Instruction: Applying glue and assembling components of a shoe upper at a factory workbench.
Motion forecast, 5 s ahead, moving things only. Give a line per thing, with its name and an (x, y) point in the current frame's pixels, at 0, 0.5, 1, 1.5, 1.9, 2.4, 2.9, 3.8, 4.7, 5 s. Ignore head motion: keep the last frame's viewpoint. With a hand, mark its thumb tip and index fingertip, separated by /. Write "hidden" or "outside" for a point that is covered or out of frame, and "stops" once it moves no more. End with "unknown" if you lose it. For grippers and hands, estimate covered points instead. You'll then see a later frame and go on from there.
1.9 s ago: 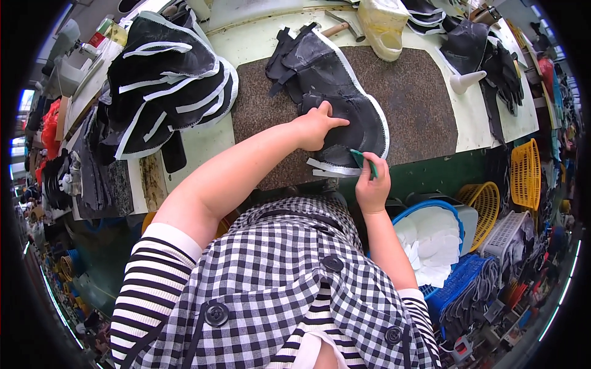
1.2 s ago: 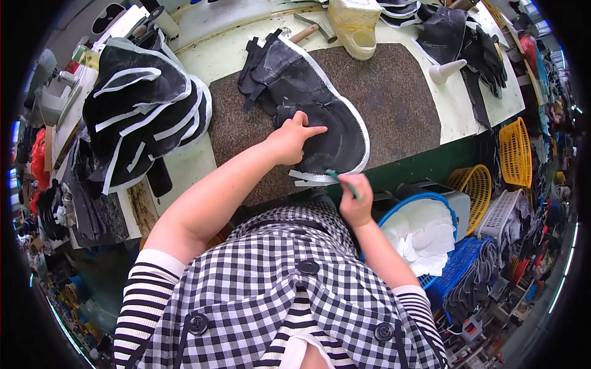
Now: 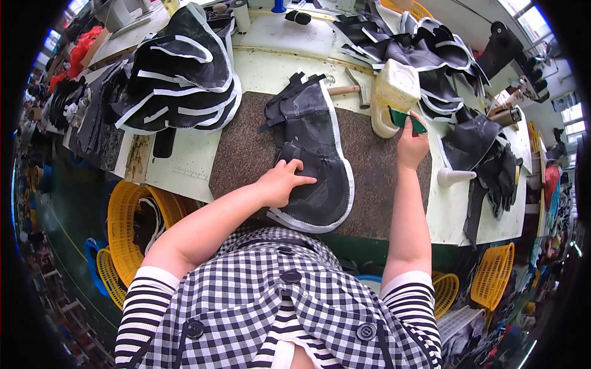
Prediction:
green glue brush: (406, 121) (385, 127) (301, 101) (300, 110) (309, 123) (316, 143) (322, 103) (379, 120) (337, 143) (314, 145)
black shoe upper with white edging: (312, 155) (309, 147) (307, 148) (309, 150) (311, 150) (311, 149) (312, 141) (318, 139) (323, 149) (327, 143)
left hand: (283, 192)/(314, 182) (284, 140)/(283, 135) (286, 128)/(280, 124) (287, 116)/(285, 115) (287, 117)/(285, 115) (286, 120)/(281, 116) (297, 107)/(296, 105) (284, 103)/(284, 94) (288, 180)/(284, 190) (289, 176)/(289, 187)
right hand: (408, 119)/(412, 113) (388, 120)/(388, 117) (301, 94)/(301, 88) (300, 108)/(299, 101) (309, 127)/(306, 120) (319, 143)/(316, 135) (319, 105)/(322, 95) (379, 118)/(381, 109) (340, 136)/(346, 129) (315, 144)/(317, 138)

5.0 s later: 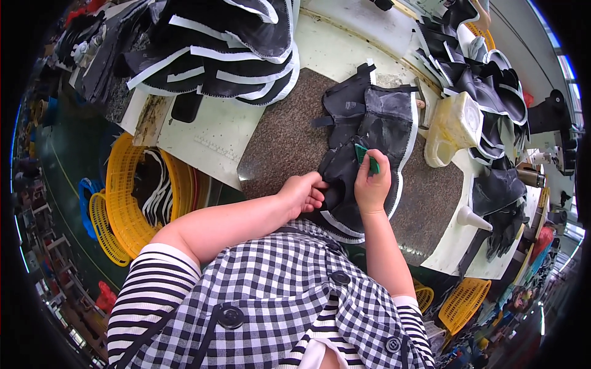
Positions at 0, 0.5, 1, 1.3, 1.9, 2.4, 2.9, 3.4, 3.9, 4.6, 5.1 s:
green glue brush: (367, 157) (356, 168) (358, 166) (380, 153) (403, 155) (446, 169) (450, 191) (453, 161) (409, 134) (374, 113) (384, 103)
black shoe upper with white edging: (374, 152) (373, 154) (375, 150) (372, 156) (376, 156) hidden outside outside stops
black shoe upper with white edging: (344, 113) (344, 113) (344, 113) (344, 113) (344, 113) (344, 113) (344, 113) (344, 113) (358, 164) (353, 171) (354, 172)
left hand: (327, 177)/(324, 189) (329, 180)/(328, 183) (324, 178)/(329, 181) (323, 179)/(327, 181) (360, 191)/(344, 190) unknown
right hand: (367, 156)/(372, 151) (359, 164)/(362, 157) (355, 168)/(354, 160) (377, 157)/(376, 148) (410, 151)/(415, 147) (455, 173)/(459, 168) (455, 188)/(459, 185) (454, 158)/(460, 158) (413, 129)/(419, 125) (377, 111)/(381, 104) (383, 107)/(384, 99)

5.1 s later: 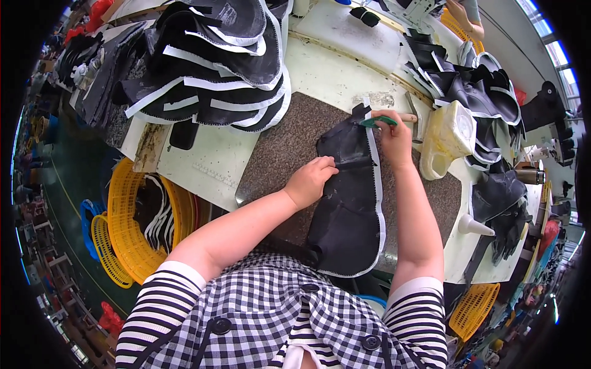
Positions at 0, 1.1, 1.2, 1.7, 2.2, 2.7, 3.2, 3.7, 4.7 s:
green glue brush: (377, 122) (425, 170) (382, 151) (383, 155) (382, 163) (386, 183) (447, 167) (385, 196) (330, 238)
left hand: (326, 175)/(335, 172) (326, 190)/(345, 180) (328, 191)/(347, 180) (327, 190)/(345, 181) (327, 193)/(337, 188) (326, 192)/(335, 187) (322, 224)/(338, 208) (330, 208)/(357, 202) (318, 199)/(351, 204)
right hand: (376, 125)/(377, 117) (432, 164)/(434, 158) (392, 148)/(395, 141) (383, 154)/(386, 147) (387, 163)/(387, 159) (393, 176)/(394, 171) (451, 166)/(456, 161) (390, 192)/(392, 186) (335, 237)/(335, 230)

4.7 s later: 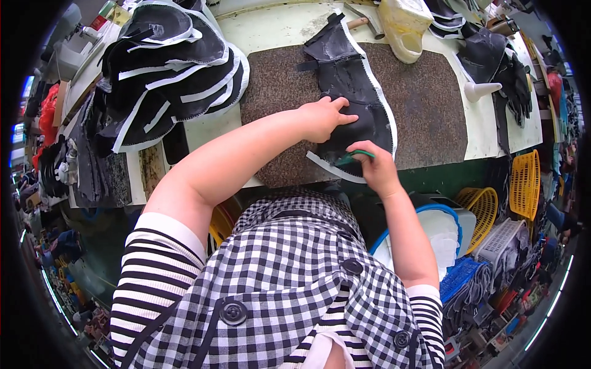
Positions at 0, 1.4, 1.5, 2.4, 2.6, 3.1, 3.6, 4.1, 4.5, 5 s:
green glue brush: (353, 158) (385, 124) (392, 147) (423, 43) (406, 51) (409, 71) (413, 75) (454, 46) (437, 62) (329, 43)
left hand: (323, 131)/(355, 120) (322, 131)/(356, 115) (327, 133)/(360, 119) (332, 150)/(351, 124) (332, 151)/(350, 125) (349, 113)/(354, 98) (390, 31)/(416, 16) (394, 25)/(411, 14) (318, 61)/(316, 58) (313, 77)/(306, 74)
right hand: (358, 155)/(353, 147) (388, 144)/(385, 134) (390, 155)/(388, 143) (423, 43)/(425, 35) (412, 47)/(404, 37) (415, 76)/(403, 67) (415, 79)/(413, 77) (457, 41)/(455, 36) (437, 53)/(439, 49) (330, 37)/(329, 32)

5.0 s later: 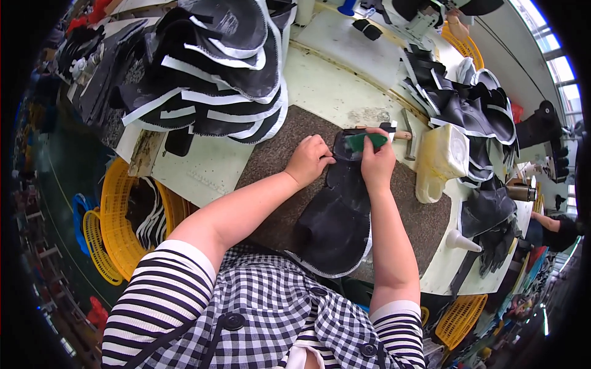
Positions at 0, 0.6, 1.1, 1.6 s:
green glue brush: (364, 141) (355, 164) (348, 173) (359, 158)
right hand: (369, 137)/(371, 132) (359, 159)/(362, 151) (353, 170)/(350, 162) (359, 155)/(360, 148)

